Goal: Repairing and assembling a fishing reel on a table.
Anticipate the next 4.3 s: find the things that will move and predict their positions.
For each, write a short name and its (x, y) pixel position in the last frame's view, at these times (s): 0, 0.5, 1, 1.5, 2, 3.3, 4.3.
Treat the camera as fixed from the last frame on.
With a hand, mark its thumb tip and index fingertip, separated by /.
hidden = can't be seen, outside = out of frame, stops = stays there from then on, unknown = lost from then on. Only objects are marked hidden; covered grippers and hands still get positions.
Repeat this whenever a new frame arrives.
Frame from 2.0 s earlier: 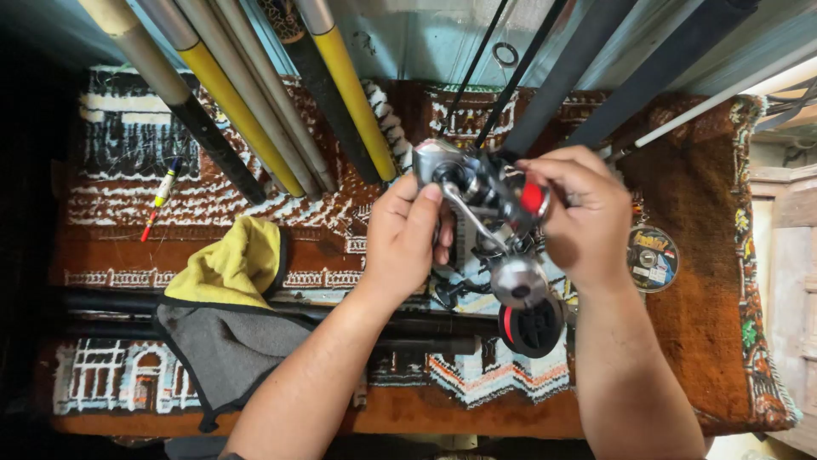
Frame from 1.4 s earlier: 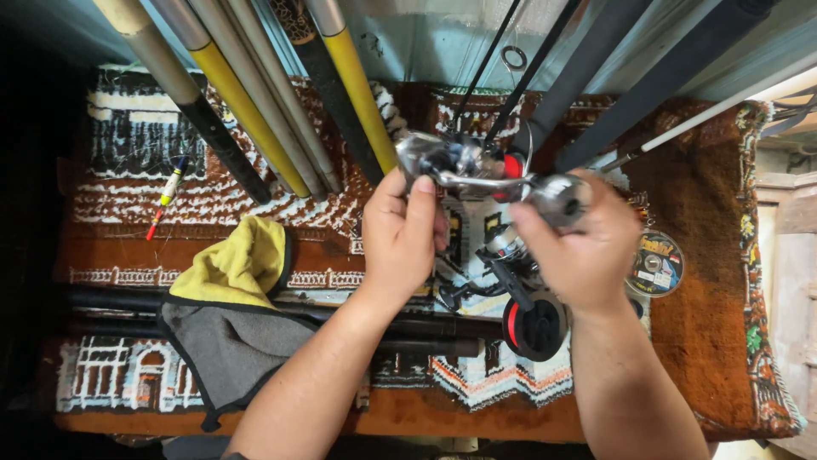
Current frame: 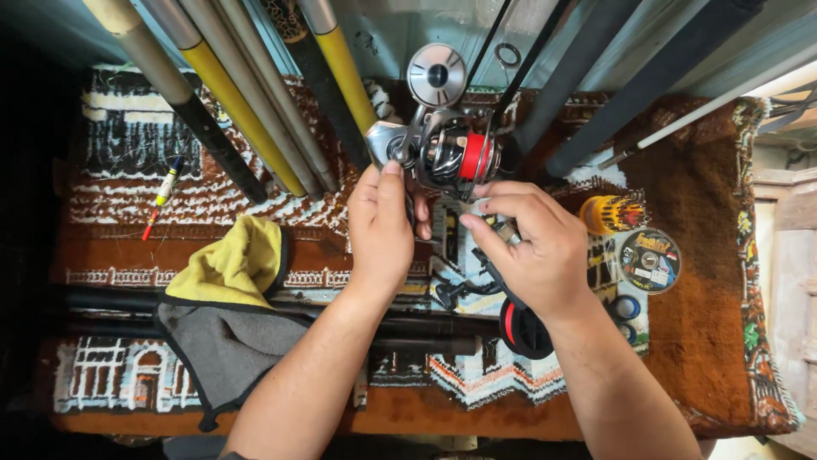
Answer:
silver spinning reel with red line: (440, 151) (446, 156) (488, 171) (455, 164) (460, 159) (480, 176) (451, 153)
left hand: (389, 163)/(410, 187) (398, 169)/(419, 193) (444, 187)/(443, 205) (406, 172)/(427, 195) (432, 185)/(443, 231) (442, 187)/(448, 197) (399, 165)/(418, 191)
right hand: (458, 213)/(475, 210) (473, 211)/(480, 218) (557, 167)/(558, 157) (497, 196)/(496, 177) (514, 199)/(531, 180) (552, 161)/(546, 149) (483, 204)/(526, 174)

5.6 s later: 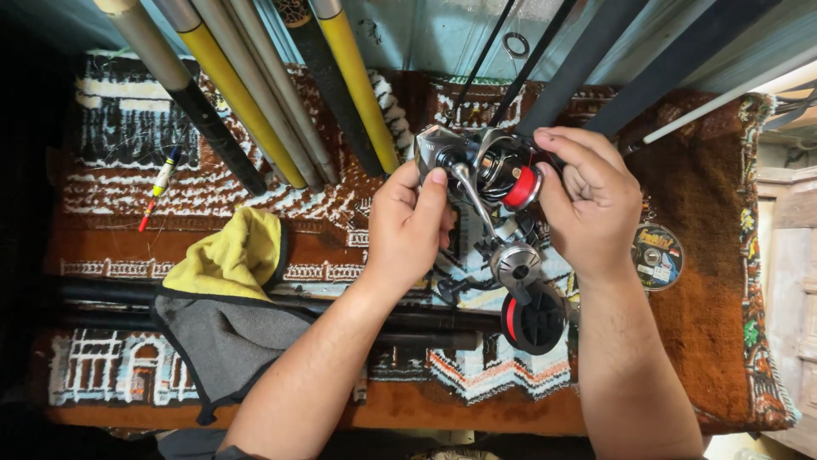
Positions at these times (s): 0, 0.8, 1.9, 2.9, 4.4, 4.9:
silver spinning reel with red line: (483, 171) (480, 171) (493, 177) (475, 155) (459, 152) (489, 185)
left hand: (436, 172)/(448, 195) (430, 169)/(444, 193) (452, 183)/(457, 192) (428, 167)/(440, 188) (414, 167)/(428, 183) (441, 188)/(447, 231)
right hand: (547, 162)/(539, 137) (515, 161)/(581, 108) (541, 159)/(583, 105) (528, 192)/(550, 189) (492, 217)/(503, 199) (565, 162)/(556, 144)

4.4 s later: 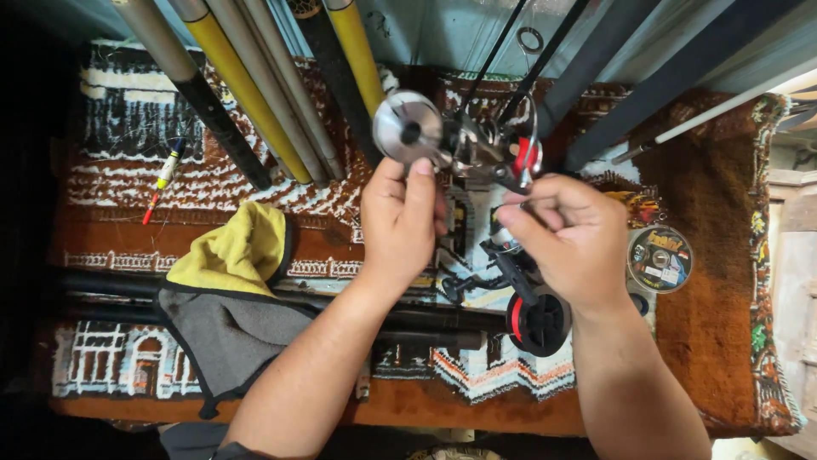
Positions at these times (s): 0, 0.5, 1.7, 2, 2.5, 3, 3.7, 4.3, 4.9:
silver spinning reel with red line: (467, 148) (496, 182) (477, 148) (487, 158) (504, 184) (481, 168) (474, 155) (477, 161) (503, 183)
left hand: (421, 163)/(435, 179) (448, 184)/(453, 228) (459, 178)/(448, 179) (444, 172)/(454, 174) (454, 194)/(474, 205) (433, 181)/(448, 191) (427, 173)/(445, 180) (430, 172)/(451, 184) (458, 189)/(474, 211)
right hand: (499, 215)/(510, 197) (574, 160)/(566, 142) (500, 202)/(530, 229) (529, 205)/(533, 198) (559, 160)/(553, 164) (521, 206)/(540, 209) (506, 219)/(519, 209) (508, 221)/(508, 224) (561, 162)/(552, 154)

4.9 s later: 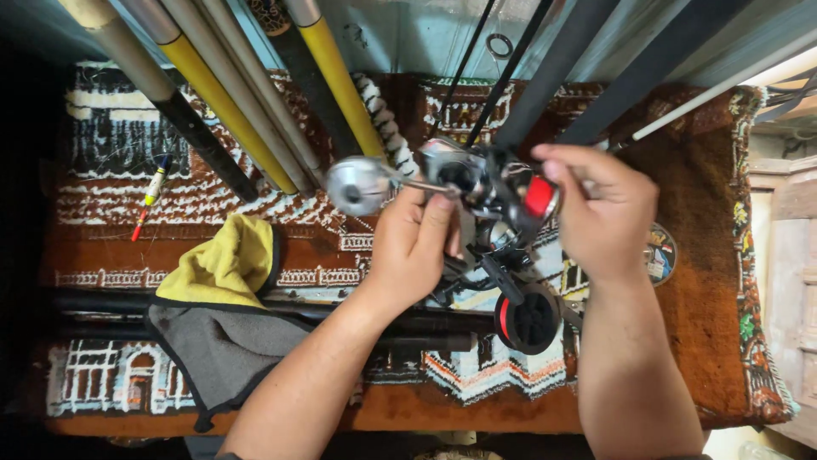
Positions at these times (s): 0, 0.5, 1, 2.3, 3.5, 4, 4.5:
silver spinning reel with red line: (489, 184) (476, 167) (444, 155) (463, 168) (483, 166) (446, 151) (482, 179)
left hand: (444, 192)/(461, 213) (439, 189)/(453, 161) (401, 174)/(420, 187) (416, 182)/(438, 192) (438, 184)/(453, 190) (398, 171)/(417, 189) (438, 178)/(453, 193)
right hand: (547, 161)/(536, 153) (553, 191)/(552, 201) (482, 230)/(495, 222) (500, 197)/(509, 184) (555, 176)/(563, 168) (477, 220)/(486, 211) (542, 160)/(529, 148)

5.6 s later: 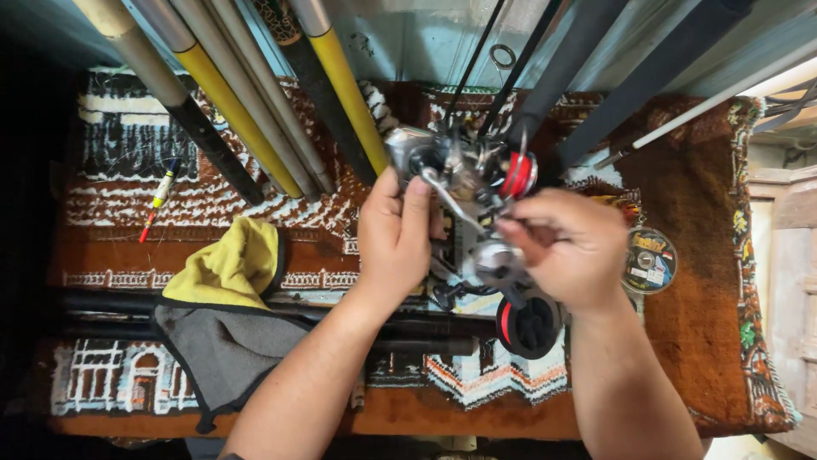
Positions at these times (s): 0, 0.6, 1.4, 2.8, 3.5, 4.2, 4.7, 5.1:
silver spinning reel with red line: (462, 166) (460, 162) (460, 162) (452, 145) (457, 155) (487, 184) (497, 196) (464, 170)
left hand: (417, 177)/(432, 193) (413, 181)/(430, 191) (421, 179)/(435, 187) (418, 171)/(432, 185) (426, 181)/(433, 189) (453, 199)/(463, 206) (459, 207)/(470, 203) (429, 188)/(440, 192)
right hand: (489, 218)/(504, 219) (489, 224)/(491, 219) (492, 238)/(501, 229) (516, 201)/(523, 176) (487, 208)/(502, 192) (525, 188)/(527, 193) (568, 164)/(566, 157) (498, 218)/(512, 216)

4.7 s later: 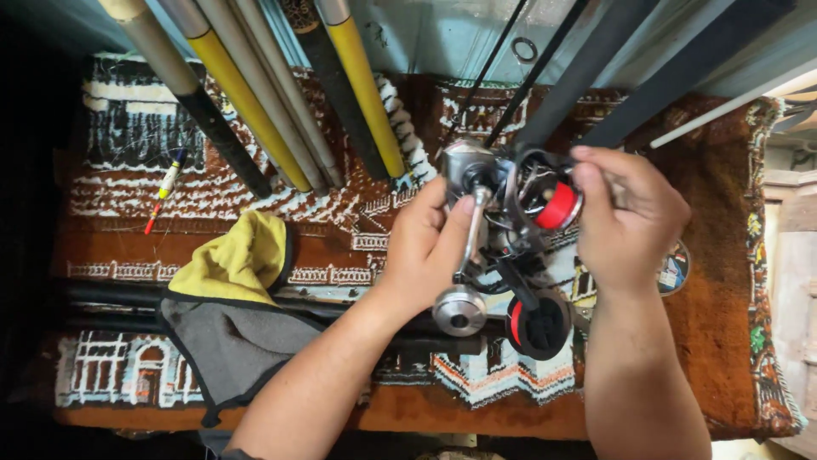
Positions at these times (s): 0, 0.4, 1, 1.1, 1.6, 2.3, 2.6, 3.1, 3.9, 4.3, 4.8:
silver spinning reel with red line: (508, 192) (475, 164) (479, 161) (498, 168) (465, 151) (469, 156) (501, 182) (504, 186) (505, 188) (483, 164) (501, 176)
left hand: (470, 201)/(481, 198) (440, 182)/(451, 186) (440, 176)/(457, 184) (461, 188)/(470, 192) (428, 173)/(446, 181) (433, 173)/(450, 185) (467, 187)/(478, 206) (470, 196)/(477, 200) (465, 195)/(473, 202) (438, 180)/(454, 186) (464, 193)/(467, 196)
right hand: (581, 160)/(580, 153) (510, 214)/(523, 212) (515, 210)/(526, 214) (580, 170)/(587, 176) (481, 213)/(512, 236) (508, 222)/(510, 211) (574, 159)/(562, 149) (579, 158)/(596, 144) (575, 165)/(553, 151) (513, 222)/(504, 219) (570, 182)/(584, 184)

